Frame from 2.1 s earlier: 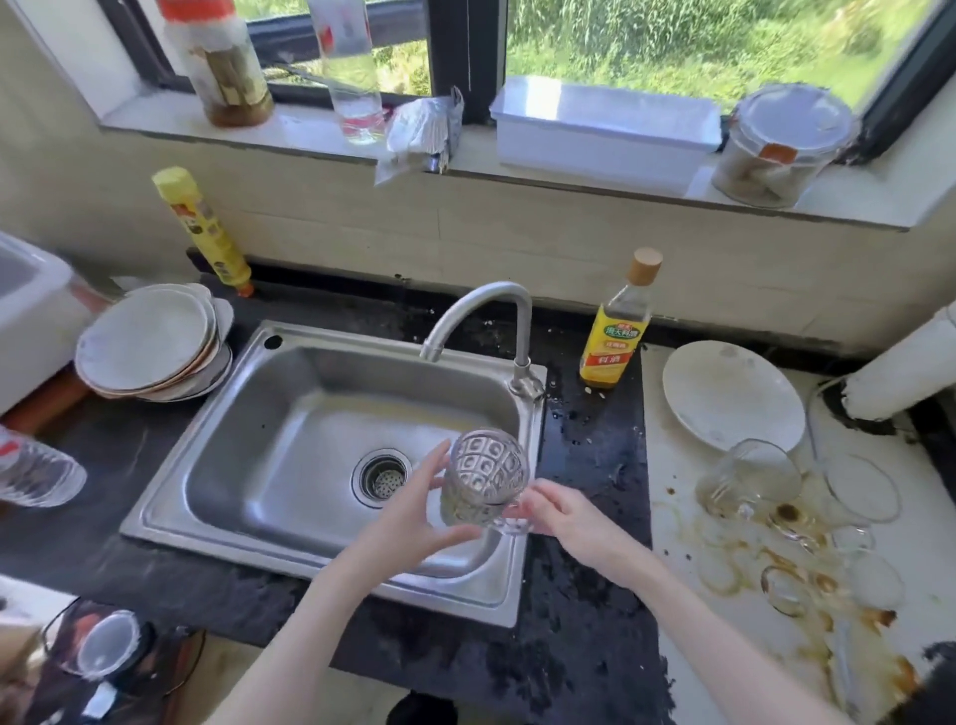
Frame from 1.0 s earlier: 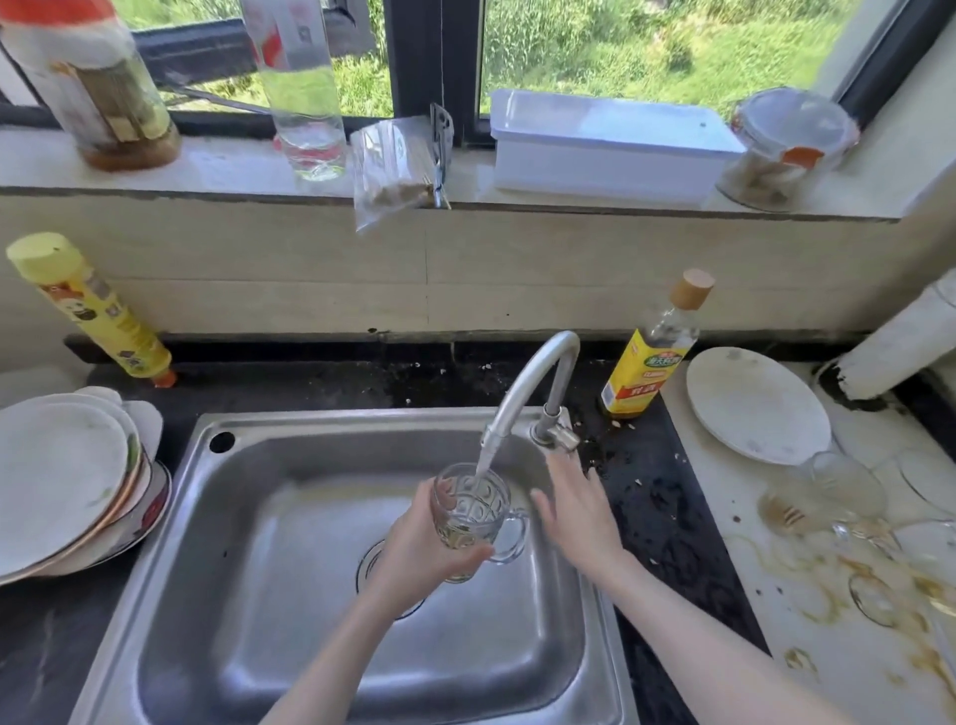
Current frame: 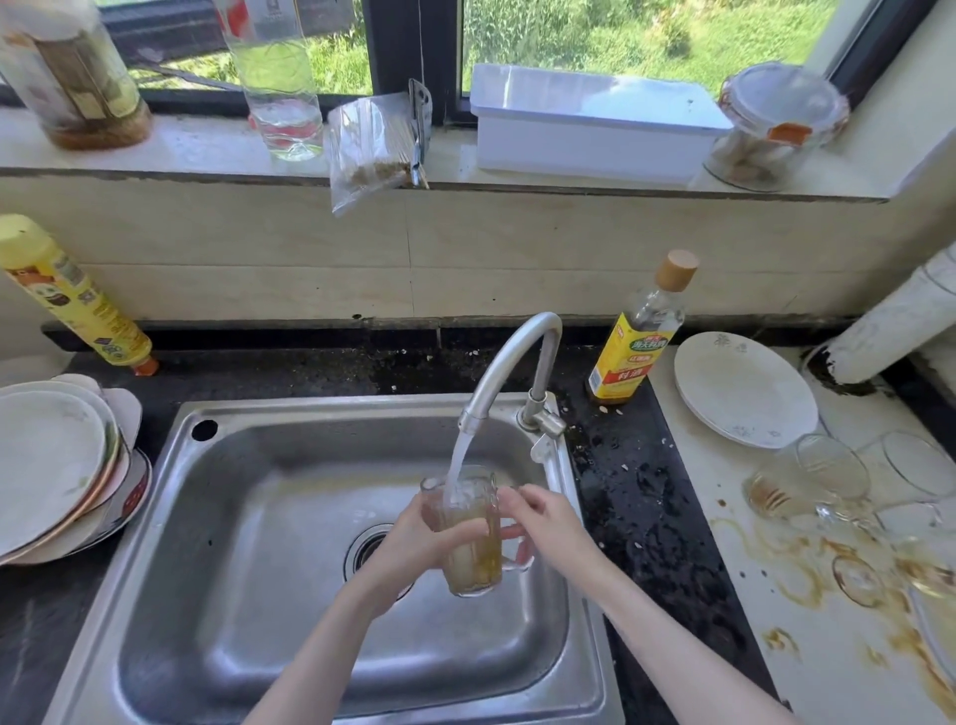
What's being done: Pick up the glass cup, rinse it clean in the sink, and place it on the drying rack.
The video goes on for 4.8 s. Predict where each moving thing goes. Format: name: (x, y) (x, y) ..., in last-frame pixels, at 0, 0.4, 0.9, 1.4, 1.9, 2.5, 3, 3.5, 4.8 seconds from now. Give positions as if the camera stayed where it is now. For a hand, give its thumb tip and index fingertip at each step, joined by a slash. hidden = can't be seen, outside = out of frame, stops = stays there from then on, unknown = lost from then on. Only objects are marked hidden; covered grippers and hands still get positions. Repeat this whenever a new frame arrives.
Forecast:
patterned glass mug with handle: (469, 534) (467, 512) (449, 520) (445, 524) (460, 501) (449, 505) (458, 495) (467, 491) (466, 512)
left hand: (485, 526)/(477, 498) (451, 501)/(465, 497) (447, 471)/(423, 464) (445, 468)/(437, 467) (446, 548)/(441, 463) (451, 559)/(431, 469) (443, 488)/(426, 463) (458, 481)/(460, 472) (437, 459)/(433, 436)
right hand: (497, 489)/(491, 504) (499, 491)/(509, 513) (482, 486)/(474, 502) (481, 486)/(468, 499) (491, 506)/(481, 500) (486, 504)/(473, 504) (496, 478)/(493, 502) (510, 469)/(492, 482) (473, 470)/(440, 466)

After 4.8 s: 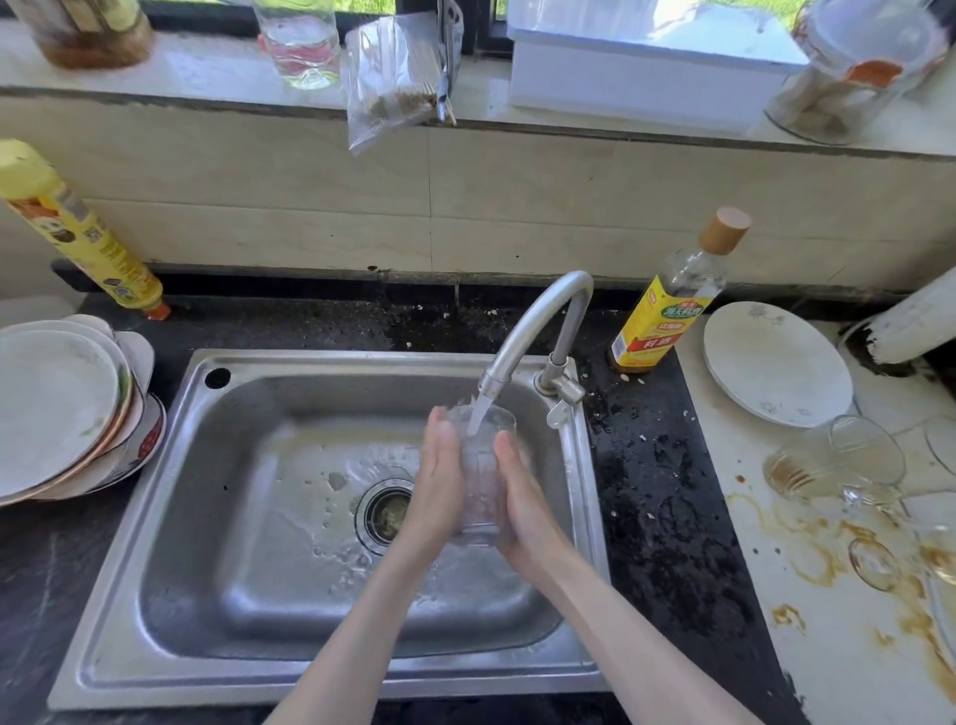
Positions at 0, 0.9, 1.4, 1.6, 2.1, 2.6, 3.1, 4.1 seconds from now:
patterned glass mug with handle: (480, 474) (486, 478) (500, 469) (511, 462) (499, 466) (496, 468) (492, 459) (479, 442)
left hand: (453, 419)/(448, 395) (457, 435)/(451, 401) (449, 406)/(466, 452) (464, 414)/(486, 439) (451, 442)/(473, 483) (491, 481)/(495, 514) (471, 476)/(469, 477) (463, 484)/(462, 449)
right hand: (489, 433)/(455, 426) (477, 428)/(488, 425) (503, 430)/(502, 427) (514, 424)/(517, 425) (510, 423)/(485, 428) (534, 422)/(483, 444) (527, 404)/(470, 431) (508, 448)/(513, 486)

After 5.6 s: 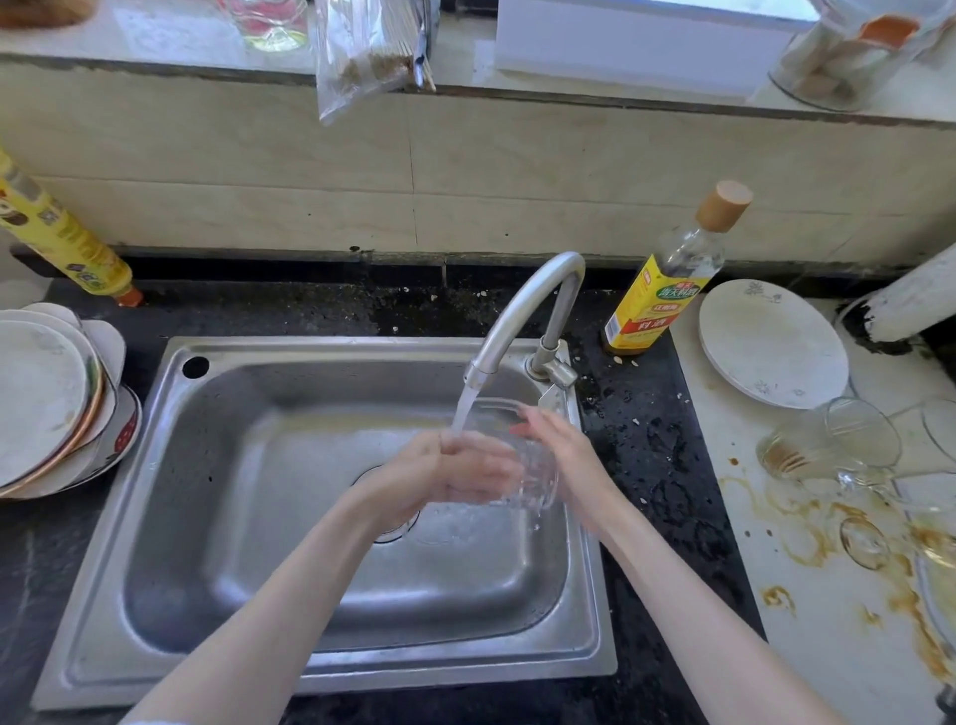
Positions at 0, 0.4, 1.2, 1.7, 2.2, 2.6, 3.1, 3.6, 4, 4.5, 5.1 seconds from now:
patterned glass mug with handle: (508, 454) (486, 440) (502, 444) (501, 460) (489, 456) (481, 445) (495, 438) (483, 474) (480, 457) (483, 460) (475, 449)
left hand: (508, 470)/(524, 455) (519, 495)/(565, 459) (512, 472)/(516, 466) (507, 491)/(526, 476) (515, 495)/(523, 486) (526, 451)/(531, 447) (533, 455)/(525, 459) (496, 513)/(521, 485) (500, 446)/(512, 444) (490, 419)/(514, 449) (498, 479)/(455, 392)
right hand: (521, 412)/(503, 417) (515, 399)/(489, 430) (530, 409)/(511, 440) (522, 417)/(503, 462) (506, 430)/(481, 467) (515, 401)/(474, 431) (520, 413)/(484, 436) (495, 428)/(488, 459) (511, 418)/(469, 445) (509, 424)/(475, 458) (503, 433)/(465, 471)

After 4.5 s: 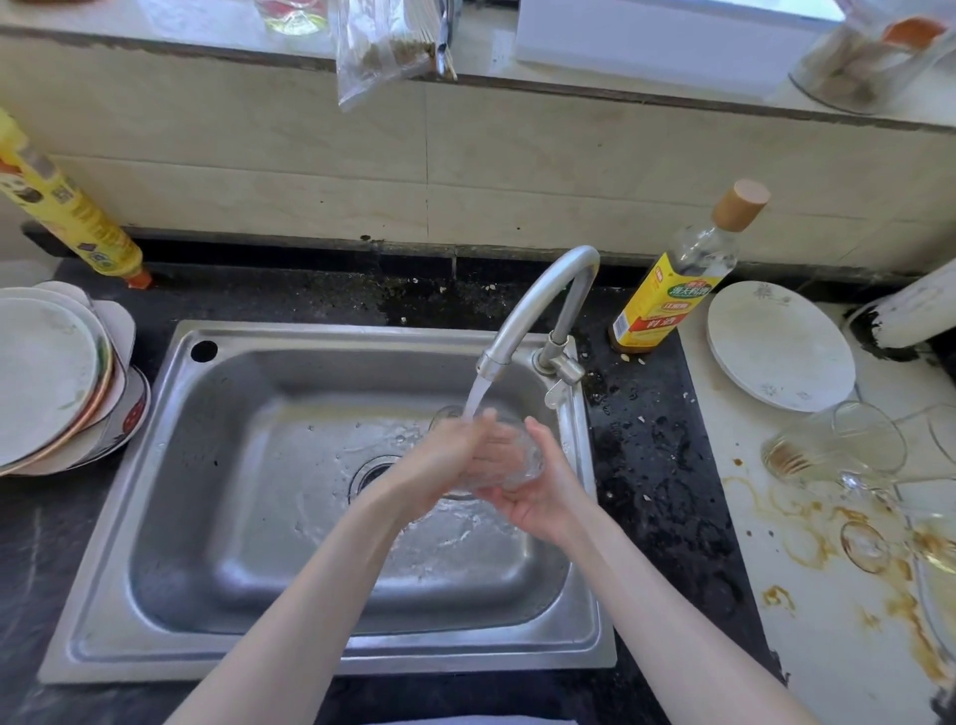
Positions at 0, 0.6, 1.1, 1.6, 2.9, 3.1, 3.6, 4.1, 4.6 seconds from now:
patterned glass mug with handle: (490, 451) (484, 441) (481, 436) (486, 420) (474, 452) (471, 469) (490, 530) outside hidden
metal faucet handle: (562, 387) (562, 387) (562, 387) (572, 369) (574, 368) (574, 368) (574, 368) (574, 368) hidden
left hand: (499, 410)/(522, 441) (505, 469)/(465, 382) (511, 474)/(471, 385) (510, 462)/(473, 372) (476, 488)/(445, 449) (473, 510)/(454, 429) (498, 544)/(487, 456) outside/(641, 693) unknown
right hand: (517, 417)/(481, 449) (510, 425)/(472, 462) (542, 411)/(535, 409) (569, 383)/(559, 375) (528, 424)/(511, 434) (492, 442)/(505, 431) (508, 479)/(514, 455) outside unknown

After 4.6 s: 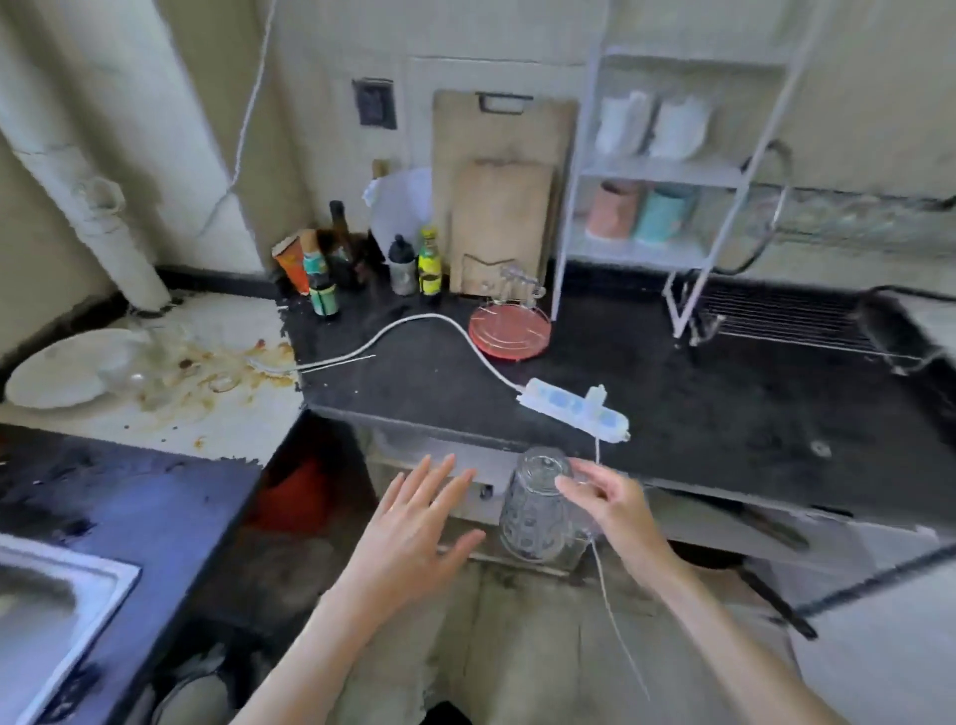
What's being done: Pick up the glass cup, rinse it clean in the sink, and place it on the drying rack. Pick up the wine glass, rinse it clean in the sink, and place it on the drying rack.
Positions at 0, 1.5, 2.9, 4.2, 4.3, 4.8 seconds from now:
patterned glass mug with handle: (538, 505) (790, 262) (825, 291) hidden hidden hidden
left hand: (482, 523)/(468, 479) (731, 333)/(724, 297) (737, 475)/(683, 468) (96, 520)/(46, 511) (65, 485)/(25, 475) (77, 418)/(50, 417)
right hand: (552, 482)/(551, 468) (770, 276)/(765, 278) (754, 466)/(720, 434) (178, 421)/(160, 385) (171, 403)/(160, 368) (174, 349)/(191, 305)

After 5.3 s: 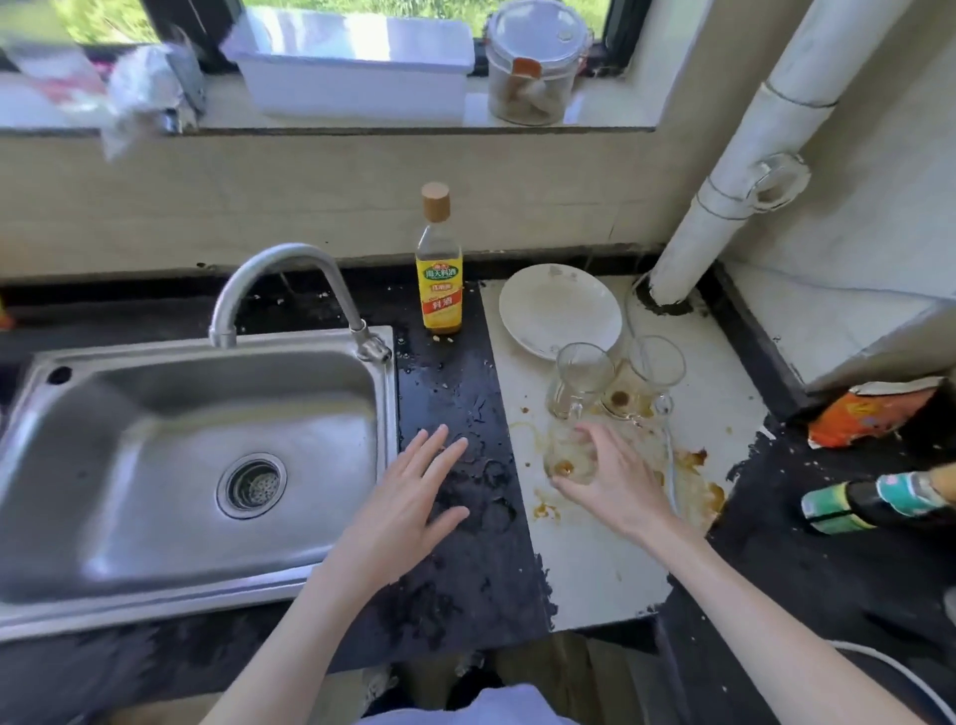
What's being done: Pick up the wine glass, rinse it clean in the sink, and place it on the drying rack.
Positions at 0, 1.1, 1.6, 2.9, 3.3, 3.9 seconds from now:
small clear wine glass: (575, 457) (260, 453) (279, 432) (294, 451) (262, 408) (291, 425)
metal faucet handle: (375, 350) (358, 346) (364, 345) (347, 362) stops
left hand: (475, 501)/(468, 430) (257, 450)/(227, 408) (274, 422)/(253, 388) (264, 416)/(277, 440) (220, 368)/(240, 379) (264, 427)/(257, 391)
right hand: (546, 473)/(567, 418) (337, 370)/(357, 345) (332, 377)/(352, 346) (271, 430)/(270, 449) (252, 396)/(240, 404) (284, 392)/(249, 406)

